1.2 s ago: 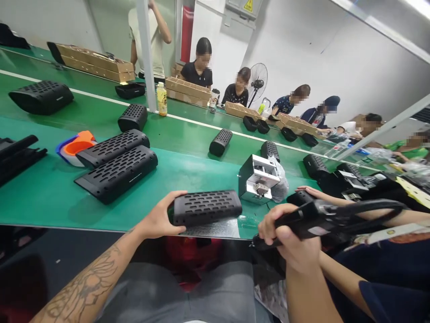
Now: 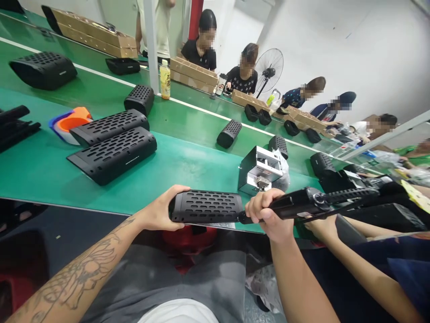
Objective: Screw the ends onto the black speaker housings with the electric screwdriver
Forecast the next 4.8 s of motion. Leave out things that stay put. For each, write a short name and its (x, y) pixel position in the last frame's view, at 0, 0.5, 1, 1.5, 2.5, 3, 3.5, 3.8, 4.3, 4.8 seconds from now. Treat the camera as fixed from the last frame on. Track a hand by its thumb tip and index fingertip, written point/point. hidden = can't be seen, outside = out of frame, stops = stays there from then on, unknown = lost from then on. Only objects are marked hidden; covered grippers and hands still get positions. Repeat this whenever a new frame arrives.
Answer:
black electric screwdriver: (292, 205) (319, 170) (300, 166) (312, 186) (254, 198) (294, 163) (284, 191) (244, 201) (223, 203) (215, 203)
black perforated speaker housing: (206, 206) (211, 206) (210, 205) (213, 205) (209, 205) (216, 204) (217, 205) (211, 205) (205, 206) (205, 207)
left hand: (181, 222)/(190, 190) (185, 223)/(193, 190) (185, 223)/(192, 191) (190, 226)/(191, 188) (192, 226)/(192, 190) (194, 225)/(197, 189) (196, 227)/(197, 189) (197, 227)/(198, 190) (200, 227)/(198, 191) (200, 227)/(200, 190)
right hand: (261, 209)/(265, 207) (298, 159)/(298, 163) (289, 156)/(288, 162) (303, 180)/(297, 177) (229, 211)/(234, 202) (282, 153)/(284, 161) (293, 177)/(282, 178) (228, 216)/(225, 197) (187, 222)/(201, 212) (185, 226)/(199, 215)

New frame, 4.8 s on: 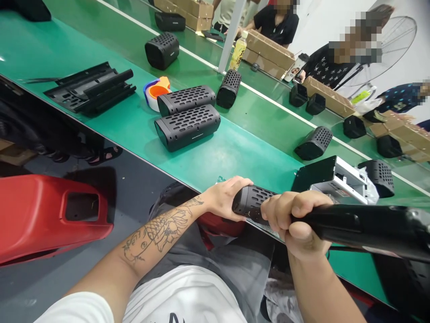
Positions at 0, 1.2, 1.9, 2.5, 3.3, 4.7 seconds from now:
black electric screwdriver: (346, 224) outside outside (413, 232) outside (387, 219)
black perforated speaker housing: (255, 204) (261, 214) (269, 201) stops
left hand: (245, 221)/(255, 186) (243, 266)/(258, 248) (253, 212)/(271, 185) (253, 212)/(271, 185) (253, 213)/(271, 186) (255, 215)/(273, 187)
right hand: (293, 232)/(295, 222) outside/(418, 194) outside/(422, 222) (411, 234)/(369, 218) outside/(427, 202) (346, 220)/(331, 210)

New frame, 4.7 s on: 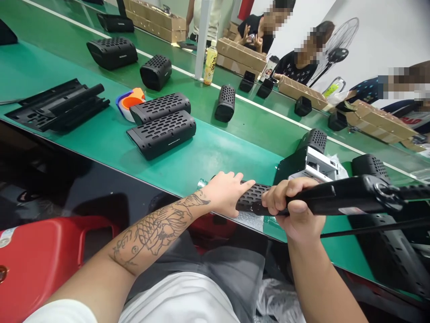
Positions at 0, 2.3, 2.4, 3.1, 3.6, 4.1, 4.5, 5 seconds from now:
black electric screwdriver: (326, 197) (282, 193) (285, 194) (375, 184) (395, 225) outside outside (386, 229)
black perforated speaker housing: (247, 197) (227, 201) (226, 202) (264, 148) (287, 132) stops
black perforated speaker housing: (225, 103) (225, 103) (225, 103) (225, 103) (225, 103) (233, 130) (243, 203) (242, 201)
left hand: (237, 212)/(252, 183) (245, 193)/(246, 190) (243, 193)/(245, 188) (245, 166)/(239, 143) (266, 127)/(256, 111) (226, 146)/(216, 125) (213, 214)/(225, 181) (213, 213)/(225, 182)
right hand: (293, 204)/(288, 197) (239, 206)/(246, 195) (234, 207)/(242, 197) (357, 168)/(352, 182) (418, 223)/(390, 216) outside/(423, 227) outside (380, 224)/(351, 214)

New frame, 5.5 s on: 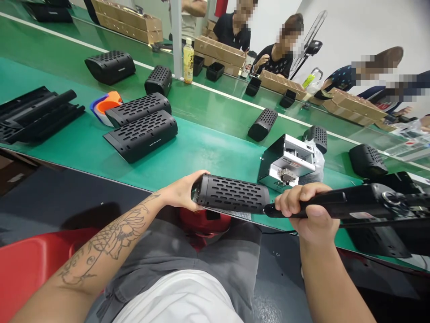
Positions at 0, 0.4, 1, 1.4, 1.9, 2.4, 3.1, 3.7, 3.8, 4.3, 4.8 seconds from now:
black electric screwdriver: (329, 203) (353, 185) (358, 182) (305, 186) (286, 186) (340, 159) (309, 190) (260, 177) (258, 179) (254, 182) (253, 180)
black perforated speaker housing: (230, 194) (231, 194) (230, 191) (228, 191) (227, 191) (235, 191) (234, 192) (224, 191) stops
left hand: (200, 208)/(210, 176) (203, 210)/(208, 171) (206, 206)/(209, 173) (206, 207)/(209, 172) (207, 208)/(209, 173) (210, 207)/(212, 174) (214, 209)/(215, 174) stops
right hand: (307, 206)/(301, 200) (345, 170)/(331, 173) (348, 165)/(341, 172) (282, 183)/(275, 182) (250, 191)/(254, 191) (316, 146)/(317, 159) (300, 196)/(278, 183) (218, 185)/(230, 186) (218, 190)/(227, 186) (212, 197)/(226, 192) (211, 191)/(226, 185)

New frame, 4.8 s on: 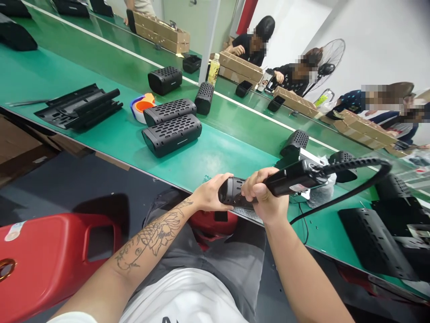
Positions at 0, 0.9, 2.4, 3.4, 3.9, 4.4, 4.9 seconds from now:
black electric screwdriver: (286, 180) (356, 181) (332, 202) (349, 192) (311, 183) (309, 185) (353, 178)
black perforated speaker housing: (235, 192) (252, 194) (253, 193) (249, 190) (244, 190) (245, 190) (252, 191)
left hand: (231, 208)/(234, 175) (243, 212)/(254, 184) (242, 207)/(255, 183) (250, 185)/(237, 181) stops
right hand: (250, 185)/(255, 184) (351, 168)/(341, 178) (312, 204)/(304, 201) (366, 201)/(321, 185) (293, 187)/(285, 184) (286, 192)/(281, 187) (342, 164)/(338, 175)

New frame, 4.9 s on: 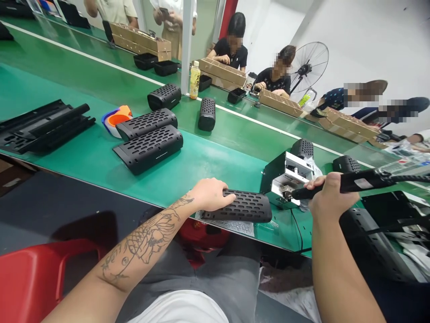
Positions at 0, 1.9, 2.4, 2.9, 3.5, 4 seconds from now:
black electric screwdriver: (339, 184) (341, 175) (334, 194) (328, 206) (355, 230) (337, 228)
black perforated speaker housing: (236, 206) (235, 206) (250, 133) (254, 135) stops
black perforated speaker housing: (207, 114) (207, 114) (207, 114) (234, 99) (232, 205) (232, 204)
left hand: (235, 196)/(226, 195) (210, 229)/(218, 192) (254, 148)/(239, 133) (224, 125)/(210, 117) (200, 214)/(214, 185) (201, 214)/(214, 185)
right hand: (327, 169)/(325, 182) (327, 159)/(325, 172) (326, 186)/(324, 186) (345, 198)/(334, 195) (376, 236)/(339, 214) (337, 228)/(313, 213)

